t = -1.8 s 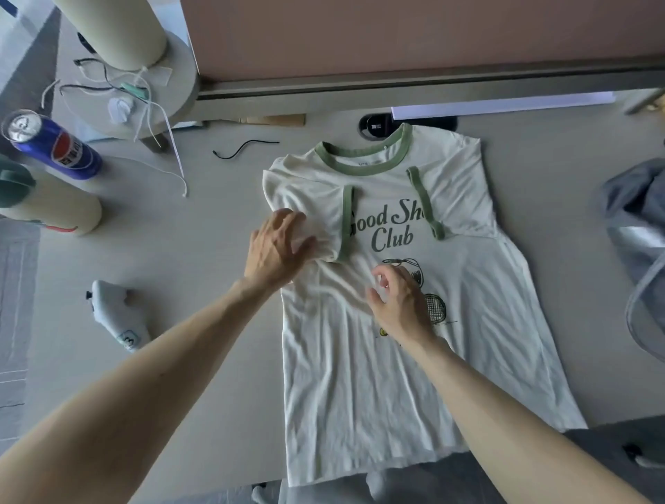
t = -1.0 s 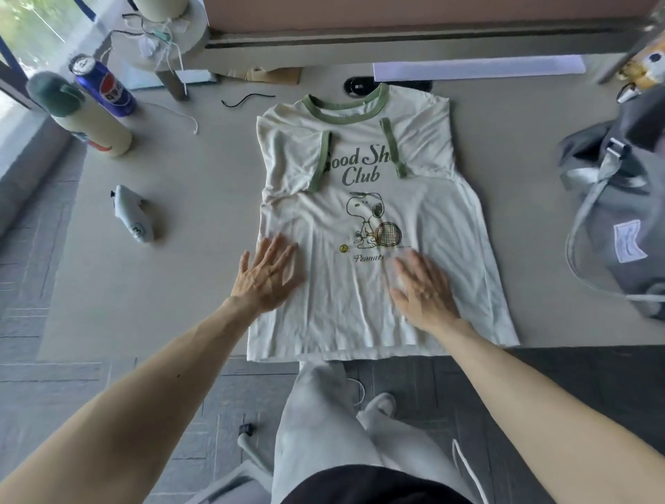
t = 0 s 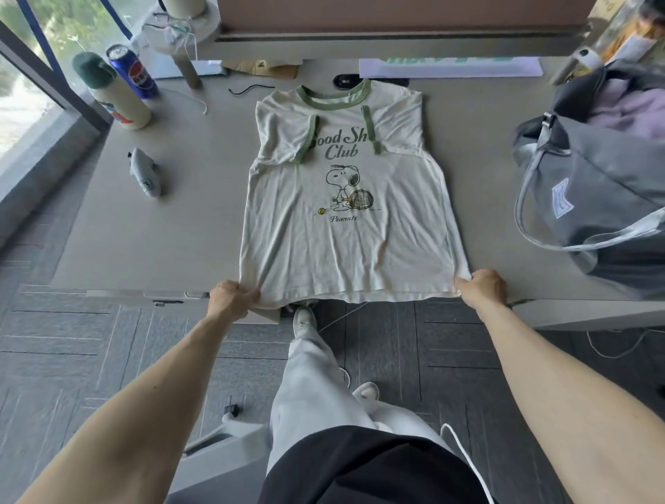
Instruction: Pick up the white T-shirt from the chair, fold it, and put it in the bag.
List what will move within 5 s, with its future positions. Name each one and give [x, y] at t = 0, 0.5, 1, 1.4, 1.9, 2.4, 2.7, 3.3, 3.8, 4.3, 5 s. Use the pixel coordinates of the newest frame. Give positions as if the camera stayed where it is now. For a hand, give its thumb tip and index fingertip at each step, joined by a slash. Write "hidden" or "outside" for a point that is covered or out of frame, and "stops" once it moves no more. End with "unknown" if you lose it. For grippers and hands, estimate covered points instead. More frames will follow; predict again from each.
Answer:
white T-shirt with green trim: [348, 197] [345, 208] [336, 165] [333, 135] [336, 137] [338, 150] [339, 156] [337, 152] [335, 153] [330, 160] [396, 151]
left hand: [258, 293]/[247, 301] [235, 289]/[230, 298] [209, 185]/[207, 194] [226, 107]/[223, 112] [248, 107]/[248, 108] [312, 137]/[314, 141] [312, 133]/[314, 118] [296, 131]/[286, 109] [278, 177]/[258, 167] [273, 163]/[261, 125] [437, 190]/[452, 146]
right hand: [454, 280]/[466, 290] [476, 262]/[472, 267] [488, 161]/[494, 162] [453, 83]/[452, 89] [431, 85]/[432, 90] [371, 139]/[376, 144] [370, 126]/[370, 115] [384, 124]/[389, 106] [356, 166]/[361, 155] [353, 192]/[359, 177] [449, 150]/[426, 154]

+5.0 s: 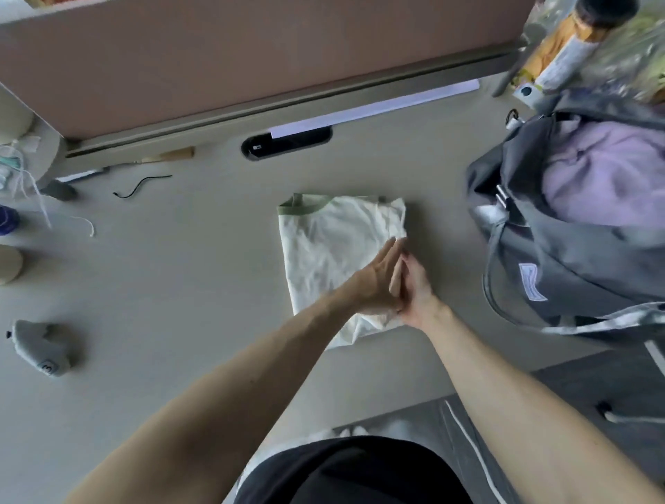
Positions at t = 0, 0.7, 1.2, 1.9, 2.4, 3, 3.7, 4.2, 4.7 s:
white T-shirt with green trim: [338, 260] [351, 272] [348, 269] [341, 263] [340, 262] [339, 271] [333, 256] [327, 247] [318, 236]
left hand: [396, 300]/[400, 236] [328, 226]/[315, 198] [350, 210]/[334, 207] [313, 211]/[298, 197] [305, 239]/[296, 219] [318, 360]/[304, 289] [282, 296]/[275, 308] [285, 232]/[278, 238] [278, 231]/[271, 235]
right hand: [398, 244]/[373, 252] [392, 285]/[389, 265] [388, 287]/[392, 269] [394, 292]/[406, 274] [396, 280]/[409, 274] [396, 311]/[407, 296] [404, 276]/[403, 277] [350, 241]/[356, 218] [348, 210]/[357, 212]

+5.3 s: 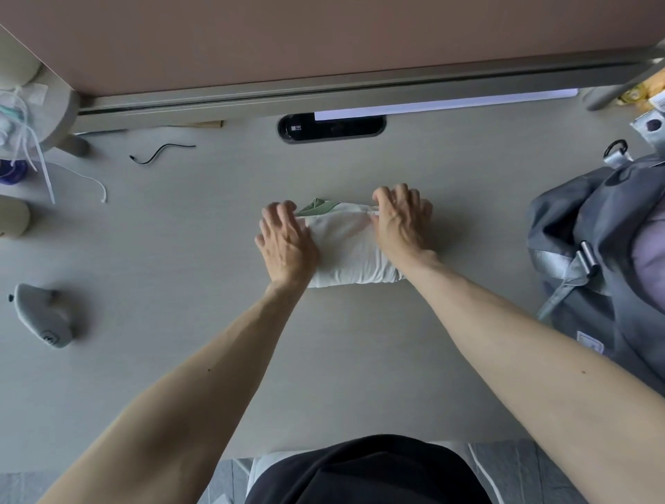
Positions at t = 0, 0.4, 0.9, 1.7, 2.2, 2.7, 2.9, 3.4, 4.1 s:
white T-shirt with green trim: [345, 245] [349, 243] [346, 248] [393, 330] outside hidden outside outside outside
left hand: [302, 231]/[296, 215] [342, 250]/[335, 223] [337, 244]/[281, 211] [360, 251]/[352, 260] outside outside outside outside outside
right hand: [377, 216]/[381, 210] [359, 250]/[362, 224] [367, 240]/[411, 213] [441, 288]/[473, 316] outside outside outside outside outside

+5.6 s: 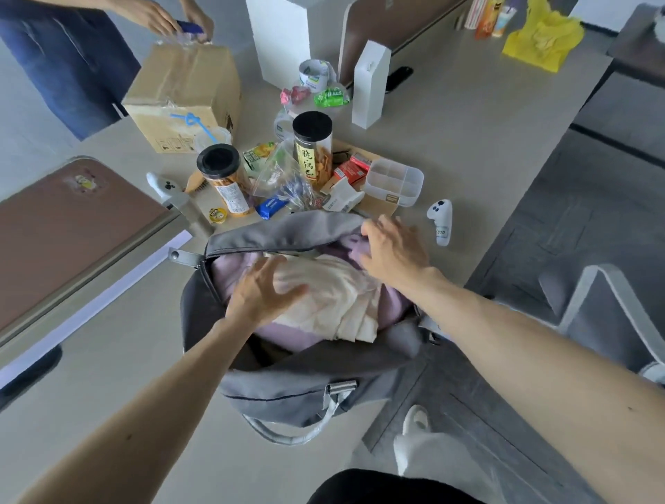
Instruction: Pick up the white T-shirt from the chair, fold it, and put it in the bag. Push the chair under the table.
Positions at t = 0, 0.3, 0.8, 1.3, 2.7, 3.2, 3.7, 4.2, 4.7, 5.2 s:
gray duffel bag: [310, 327] [322, 320] [328, 313] [318, 297] [299, 275] stops
gray office chair with white frame: [608, 317] [608, 317] [608, 317] [608, 317] [608, 317] [608, 317] [608, 317] outside outside outside
left hand: [308, 287]/[287, 260] [272, 345]/[261, 343] [282, 335]/[256, 337] [268, 256]/[244, 272] [599, 234]/[582, 242] outside outside outside outside outside
right hand: [363, 249]/[371, 233] [360, 237]/[365, 223] [372, 214]/[370, 217] [323, 184]/[327, 205] outside outside outside outside outside outside

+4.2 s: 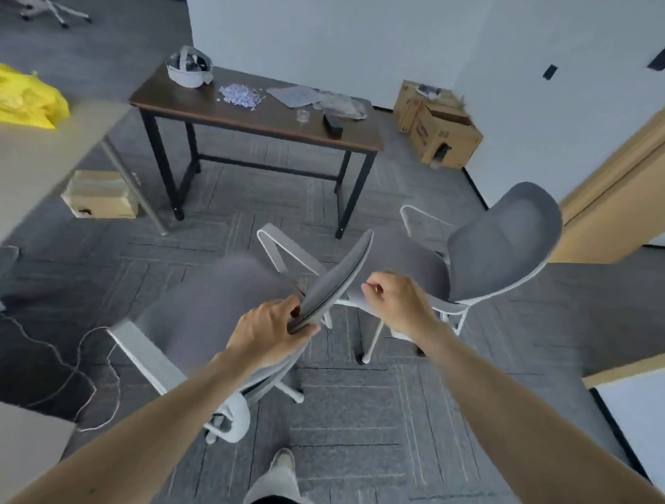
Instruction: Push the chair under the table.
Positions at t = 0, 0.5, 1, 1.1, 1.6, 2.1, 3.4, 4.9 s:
gray office chair with white frame: [244, 327] [261, 320] [263, 316] [262, 316] [239, 282] [194, 259] [117, 209] [74, 194]
left hand: [316, 322]/[292, 319] [325, 293]/[298, 318] [309, 298]/[299, 316] [306, 294]/[294, 310] [264, 241]/[252, 255] [197, 199]/[188, 212] [61, 114]/[56, 126] [228, 65]/[227, 71]
right hand: [366, 285]/[374, 298] [347, 237]/[360, 244] [349, 237]/[348, 242] [344, 231]/[341, 237] [305, 192]/[307, 200] [242, 157]/[243, 166] [105, 82]/[110, 95] [269, 74]/[270, 80]

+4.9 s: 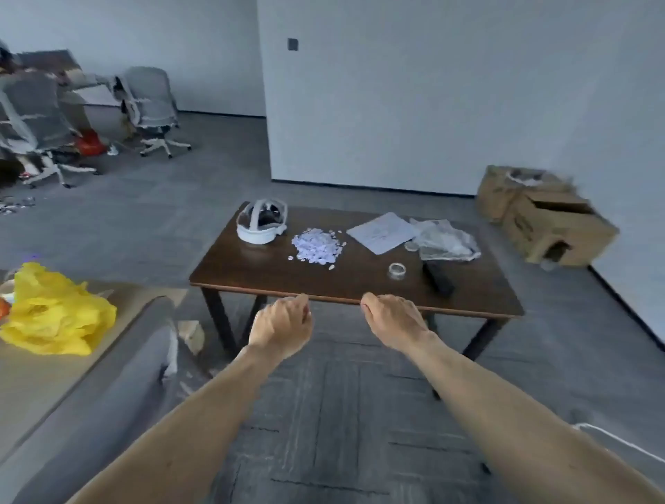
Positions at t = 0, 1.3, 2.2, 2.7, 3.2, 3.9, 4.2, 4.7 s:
gray office chair with white frame: [479, 482] [479, 482] outside outside outside outside outside outside
left hand: [306, 308]/[304, 314] outside outside outside outside outside outside outside

